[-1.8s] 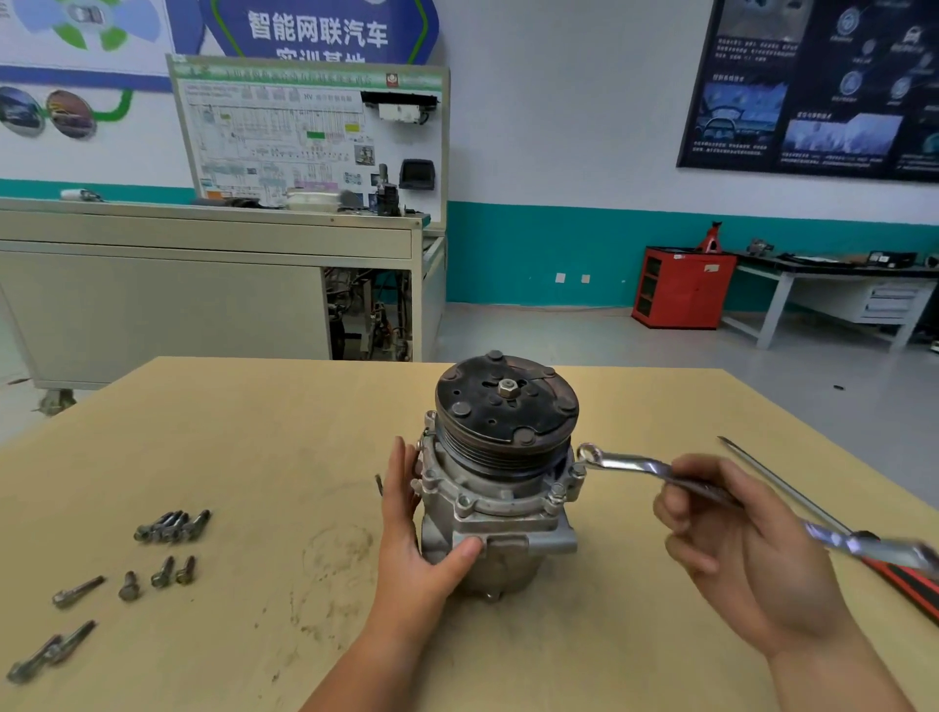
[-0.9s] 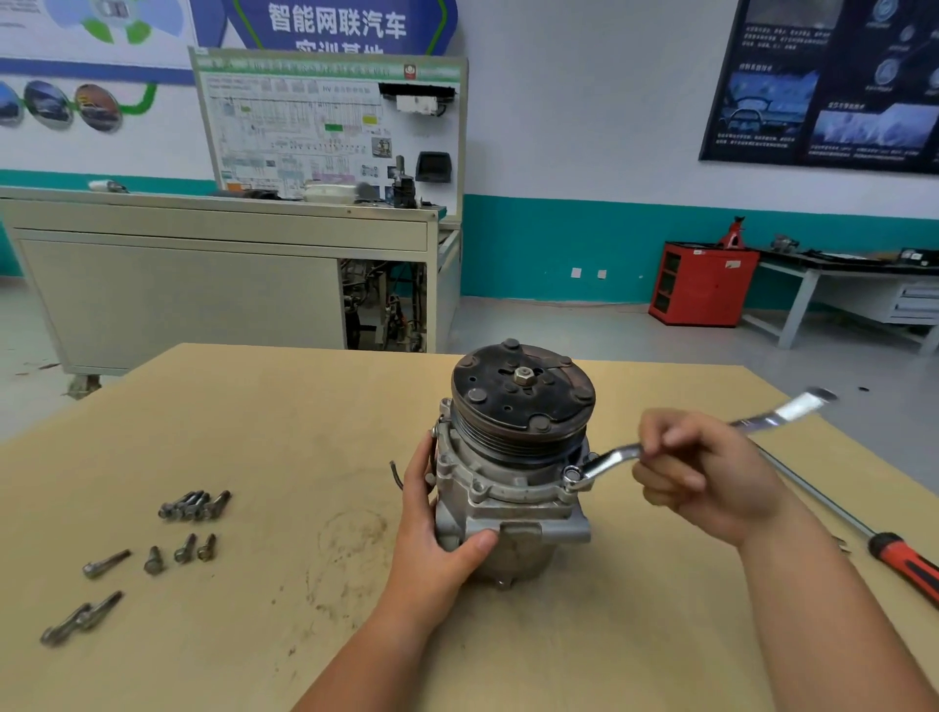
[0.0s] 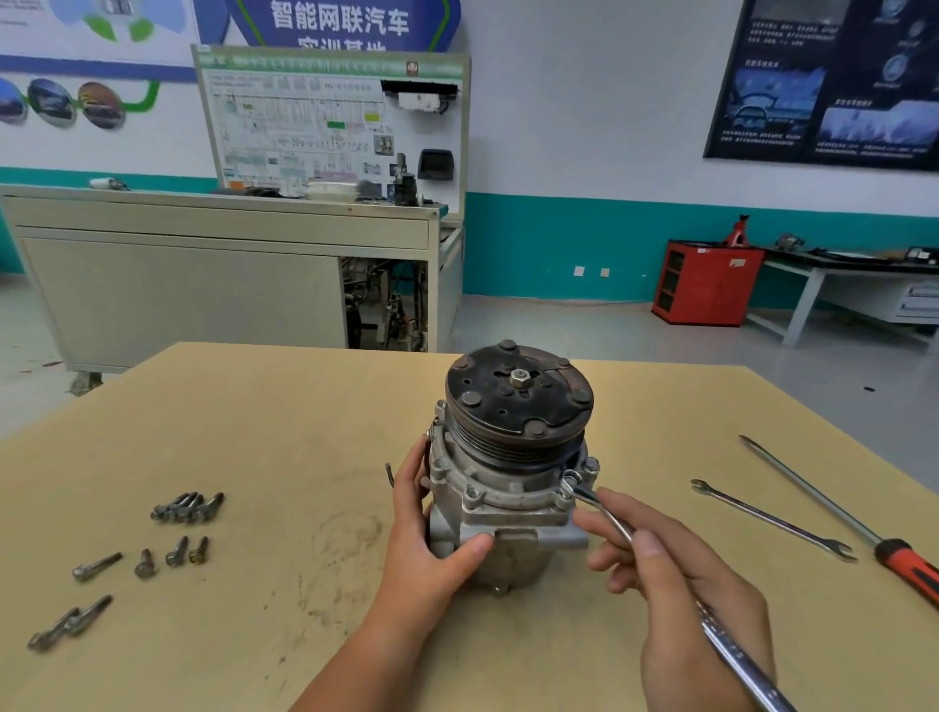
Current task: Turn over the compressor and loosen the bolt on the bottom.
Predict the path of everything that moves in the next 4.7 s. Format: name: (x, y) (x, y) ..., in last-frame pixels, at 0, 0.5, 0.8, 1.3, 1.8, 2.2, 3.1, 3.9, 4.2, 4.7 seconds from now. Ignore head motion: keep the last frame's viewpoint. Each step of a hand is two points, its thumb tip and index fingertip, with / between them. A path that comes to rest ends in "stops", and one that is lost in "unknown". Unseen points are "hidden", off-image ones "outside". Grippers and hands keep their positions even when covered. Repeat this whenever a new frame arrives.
long chrome offset ring wrench: (690, 602) (701, 450) (740, 589) (711, 461) (722, 581) (673, 602) (702, 590) (681, 427) (743, 584) (734, 501)
right hand: (628, 542)/(592, 481) (694, 452)/(661, 450) (670, 530)/(628, 525) (647, 434)/(623, 468) (671, 535)/(621, 507) (613, 528)/(577, 497) (663, 538)/(621, 495) (637, 412)/(626, 424) (686, 536)/(656, 509) (635, 471)/(608, 485)

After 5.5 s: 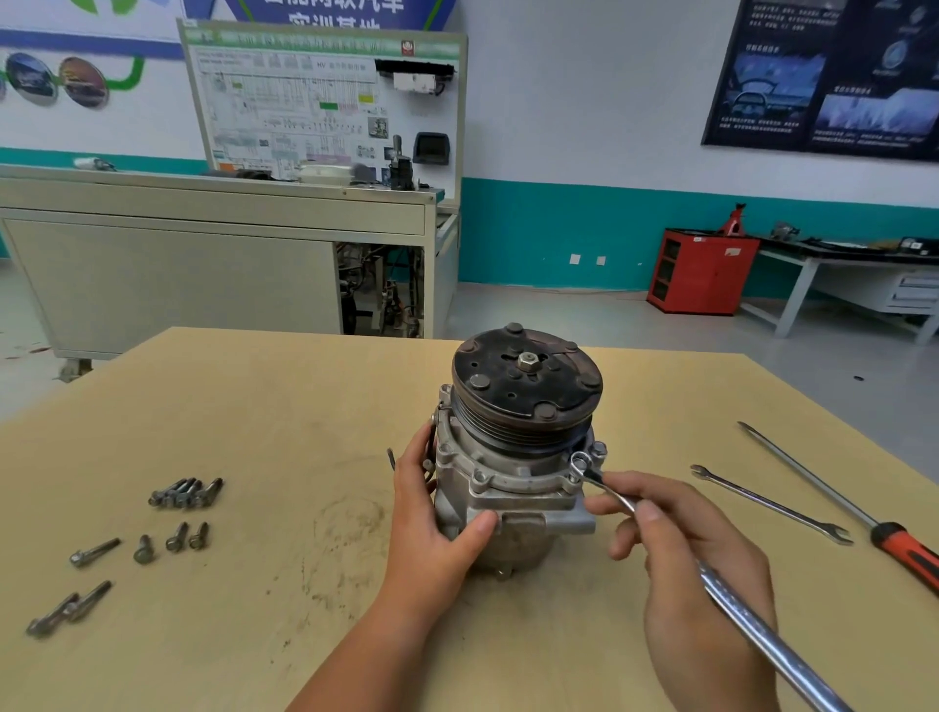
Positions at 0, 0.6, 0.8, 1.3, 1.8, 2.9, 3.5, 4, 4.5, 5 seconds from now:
long chrome offset ring wrench: (701, 573) (774, 514) (734, 574) (696, 428) (697, 577) (694, 569) (766, 490) (743, 536) (777, 515) (720, 560)
right hand: (631, 510)/(589, 500) (712, 462)/(701, 456) (647, 499)/(611, 500) (671, 434)/(629, 442) (598, 501)/(587, 489) (604, 497)/(590, 499) (725, 444)/(711, 450) (642, 492)/(610, 493) (758, 476)/(719, 464) (631, 497)/(595, 495)

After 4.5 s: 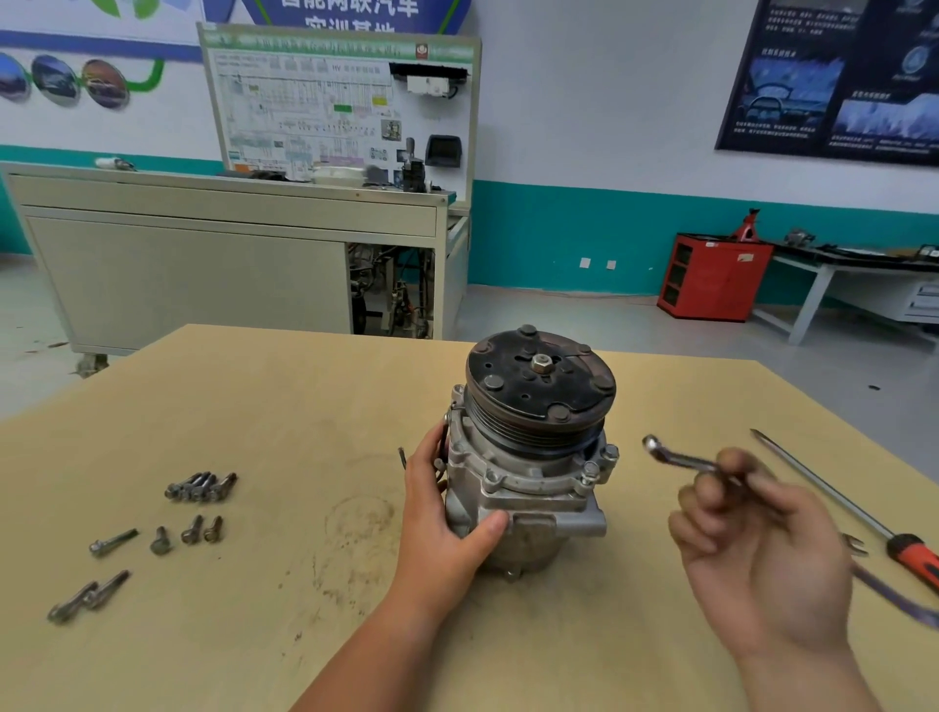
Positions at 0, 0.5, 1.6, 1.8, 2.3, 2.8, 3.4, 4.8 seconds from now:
long chrome offset ring wrench: (792, 521) (734, 565) (769, 504) (697, 418) (751, 569) (760, 477) (735, 585) (686, 553)
left hand: (506, 514)/(457, 422) (508, 513)/(455, 423) (505, 513)/(455, 422) (504, 513)/(456, 423) (506, 509)/(455, 423) (506, 509)/(451, 425) (506, 508)/(453, 422) (822, 703)/(806, 633)
right hand: (774, 482)/(734, 469) (644, 500)/(608, 498) (658, 472)/(631, 488) (663, 416)/(635, 437) (669, 505)/(653, 522) (666, 436)/(662, 467) (657, 499)/(628, 513) (657, 497)/(631, 465)

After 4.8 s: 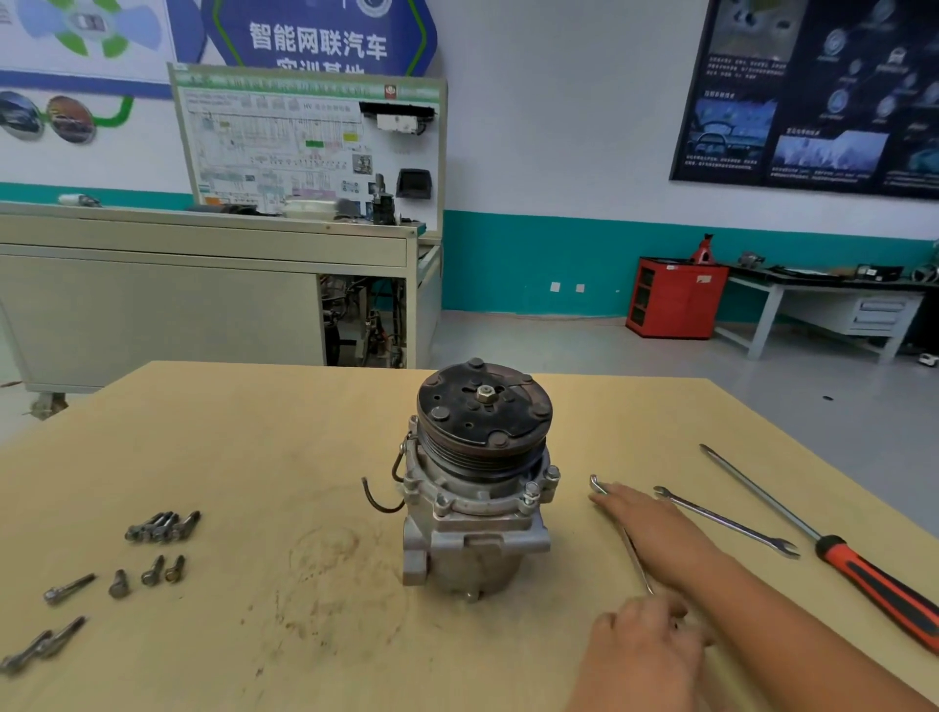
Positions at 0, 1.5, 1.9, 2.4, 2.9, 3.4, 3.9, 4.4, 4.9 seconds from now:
long chrome offset ring wrench: (640, 565) (642, 560) (668, 584) (738, 594) (633, 589) (689, 461) (634, 584) (656, 468) (667, 579)
left hand: (744, 695)/(732, 631) (669, 646)/(642, 570) (690, 681)/(642, 630) (458, 532)/(405, 468) (464, 519)/(439, 478) (460, 521)/(434, 481) (459, 520)/(445, 478) stops
right hand: (611, 513)/(587, 483) (622, 545)/(622, 501) (673, 591)/(629, 546) (674, 519)/(616, 512) (545, 518)/(518, 513) (627, 432)/(604, 428) (562, 521)/(531, 488) (589, 432)/(568, 443) (579, 512)/(539, 511)

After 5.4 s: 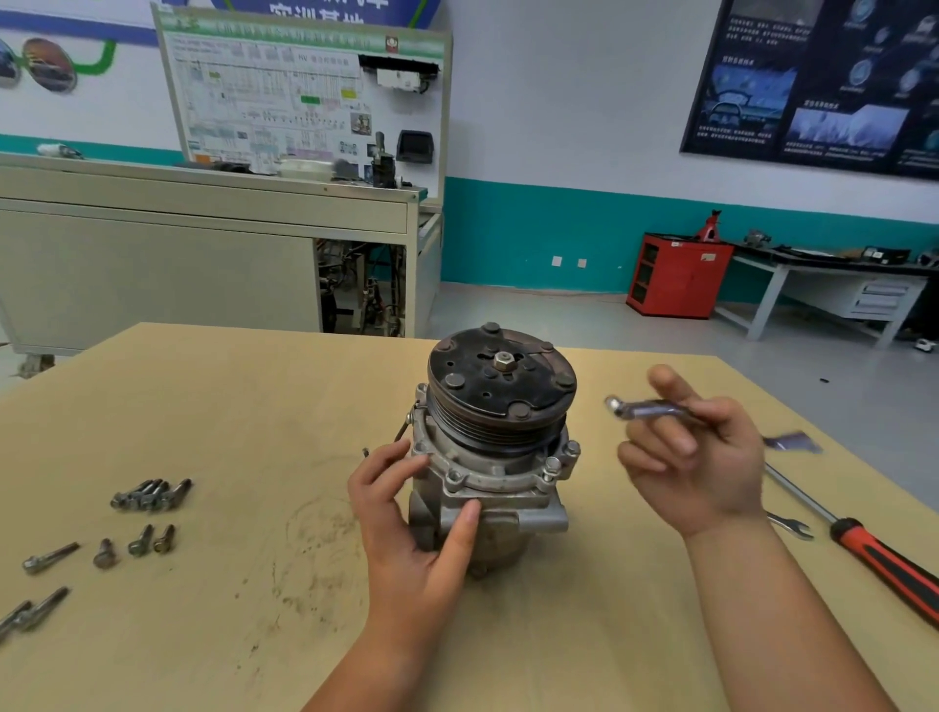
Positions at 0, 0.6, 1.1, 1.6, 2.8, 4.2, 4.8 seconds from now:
long chrome offset ring wrench: (712, 424) (659, 543) hidden hidden (631, 535) (658, 581) (693, 570)
short steel flange bolt: (552, 468) (552, 468) (547, 468) (550, 472) (105, 605) (161, 569) (161, 569)
left hand: (471, 496)/(433, 447) (705, 662)/(722, 627) (613, 562)/(552, 450) (605, 538)/(554, 450) outside (724, 671)/(689, 641) (502, 471)/(420, 387)
right hand: (657, 390)/(625, 367) (648, 490)/(608, 450) (534, 475)/(541, 474) (552, 471)/(544, 462) (74, 611)/(82, 597) (638, 570)/(611, 529) (631, 486)/(592, 476)

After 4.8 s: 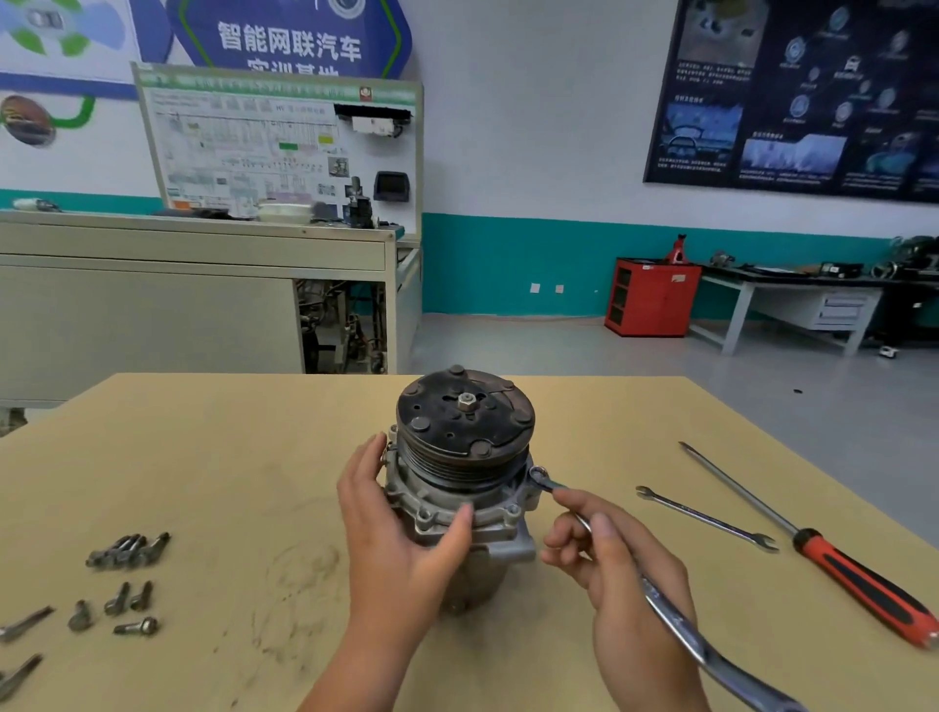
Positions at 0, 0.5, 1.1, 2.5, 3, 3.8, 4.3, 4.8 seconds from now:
long chrome offset ring wrench: (646, 590) (695, 553) (582, 428) (681, 465) (725, 538) (633, 574) (635, 563) (599, 433)
left hand: (469, 506)/(390, 430) (439, 496)/(413, 437) (440, 497)/(409, 440) (439, 496)/(410, 442) (516, 595)/(513, 556) (434, 541)/(360, 470) (473, 555)/(395, 451) (475, 554)/(397, 454)
right hand: (589, 513)/(549, 506) (607, 506)/(569, 509) (574, 425)/(588, 431) (636, 452)/(599, 469) (643, 539)/(647, 556) (594, 491)/(595, 532) (559, 481)/(561, 514) (552, 440)/(554, 465)

